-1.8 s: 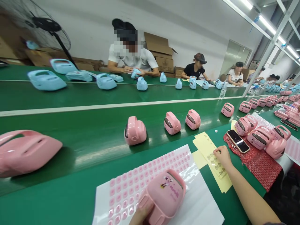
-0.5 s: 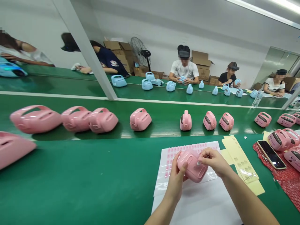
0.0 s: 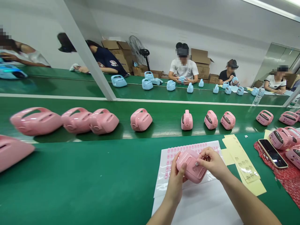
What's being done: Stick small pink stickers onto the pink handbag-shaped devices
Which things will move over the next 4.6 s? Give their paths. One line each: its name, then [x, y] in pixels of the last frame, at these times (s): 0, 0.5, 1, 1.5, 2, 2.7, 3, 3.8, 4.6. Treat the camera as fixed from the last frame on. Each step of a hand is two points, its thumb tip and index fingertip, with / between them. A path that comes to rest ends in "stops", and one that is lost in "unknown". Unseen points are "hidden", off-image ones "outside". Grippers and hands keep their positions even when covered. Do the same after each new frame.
pink handbag-shaped device: [191, 166] [176, 161] [162, 160] [164, 161] [160, 163] [166, 162] [170, 162] [175, 159] [194, 173]
left hand: [185, 160]/[180, 152] [165, 157]/[171, 148] [150, 160]/[165, 149] [152, 161]/[166, 151] [149, 166]/[163, 148] [155, 166]/[170, 151] [157, 165]/[171, 150] [173, 163]/[165, 148] [194, 189]/[191, 158]
right hand: [196, 160]/[198, 162] [205, 144]/[203, 136] [204, 146]/[199, 135] [179, 152]/[189, 136] [178, 154]/[189, 139] [183, 154]/[190, 139] [181, 154]/[192, 138] [203, 141]/[204, 129] [196, 165]/[195, 143]

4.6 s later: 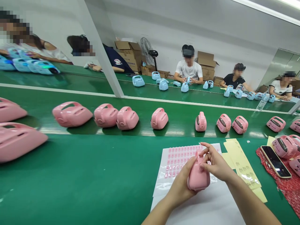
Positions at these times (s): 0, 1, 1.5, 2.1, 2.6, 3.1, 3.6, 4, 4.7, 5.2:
pink handbag-shaped device: [198, 174] [196, 176] [187, 119] [199, 122] stops
pink handbag-shaped device: [224, 123] [224, 123] [224, 123] [231, 127] [198, 169] [192, 167] [185, 166] [180, 164] [183, 165] [184, 165]
left hand: [197, 189]/[195, 159] [194, 194]/[182, 153] [190, 166]/[181, 152] [194, 167]/[190, 155] [182, 172]/[185, 159] [176, 165]/[180, 157] [167, 164]/[177, 155] [170, 159]/[175, 151] [177, 159]/[173, 152] [179, 161]/[175, 152]
right hand: [200, 166]/[200, 145] [200, 153]/[198, 139] [185, 120]/[190, 111] [238, 126]/[246, 119] [214, 162]/[215, 150] [239, 160]/[240, 162] [238, 161]/[239, 163] [239, 159]/[241, 164] [189, 160]/[194, 161] [189, 160]/[192, 162]

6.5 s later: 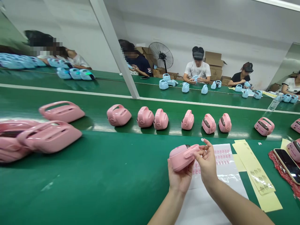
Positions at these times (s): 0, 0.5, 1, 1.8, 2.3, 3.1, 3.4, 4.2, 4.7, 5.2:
pink handbag-shaped device: [183, 157] [184, 157] [185, 158] [209, 164] [209, 165] [214, 173] [220, 174] [254, 123] [261, 123] [261, 123]
pink handbag-shaped device: [225, 123] [225, 123] [225, 123] [225, 123] [225, 123] [225, 123] [225, 123] [225, 123] [242, 136] [203, 164]
left hand: [174, 157]/[183, 148] [175, 157]/[184, 148] [177, 156]/[185, 149] [202, 180]/[196, 156] [205, 182]/[201, 157] [209, 188]/[204, 160] [212, 195]/[201, 156] unknown
right hand: [193, 152]/[203, 141] [194, 153]/[204, 138] [208, 144]/[214, 129] [207, 161]/[211, 135] [208, 165]/[211, 135] [212, 152]/[216, 134] [218, 157]/[218, 141] [244, 119]/[250, 114] [243, 135]/[250, 127] [239, 157]/[239, 154]

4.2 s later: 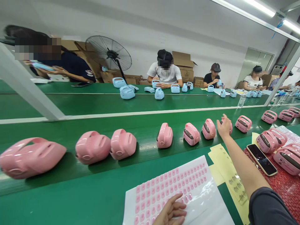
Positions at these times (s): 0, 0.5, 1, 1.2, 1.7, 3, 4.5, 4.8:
pink handbag-shaped device: [226, 126] [233, 137] stops
pink handbag-shaped device: [209, 129] [207, 154] [166, 204] [155, 197] [156, 200] [168, 211] [126, 214] [126, 215]
right hand: [218, 122]/[222, 116] [217, 143]/[223, 131] [215, 172]/[216, 165] [236, 165]/[236, 168] [239, 170]/[239, 173] [176, 200]/[180, 199] [142, 198]/[161, 168] [144, 196]/[163, 168]

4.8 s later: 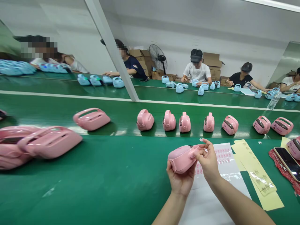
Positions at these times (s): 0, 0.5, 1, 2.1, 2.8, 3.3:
pink handbag-shaped device: [183, 159] [184, 159] [186, 161] [201, 162] [208, 169] [207, 169]
left hand: [172, 160]/[183, 148] [172, 160]/[184, 147] [174, 160]/[184, 149] [205, 173]/[191, 148] [210, 182]/[204, 153] [208, 183]/[202, 154]
right hand: [194, 151]/[202, 140] [195, 152]/[202, 139] [197, 152]/[206, 138] [212, 150]/[211, 131] [213, 163]/[201, 138] [210, 163]/[204, 139]

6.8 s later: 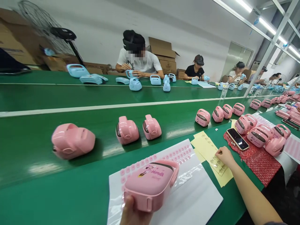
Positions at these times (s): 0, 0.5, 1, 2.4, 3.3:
pink handbag-shaped device: [150, 184] [150, 182] [158, 184] [141, 177] [111, 194]
left hand: [125, 192]/[138, 171] [125, 188]/[139, 170] [143, 183]/[145, 168] [126, 185]/[131, 169] [90, 209]/[111, 180]
right hand: [217, 154]/[218, 156] [215, 155]/[218, 158] [168, 175]/[174, 173] [158, 159]/[147, 145] [127, 178]/[147, 149]

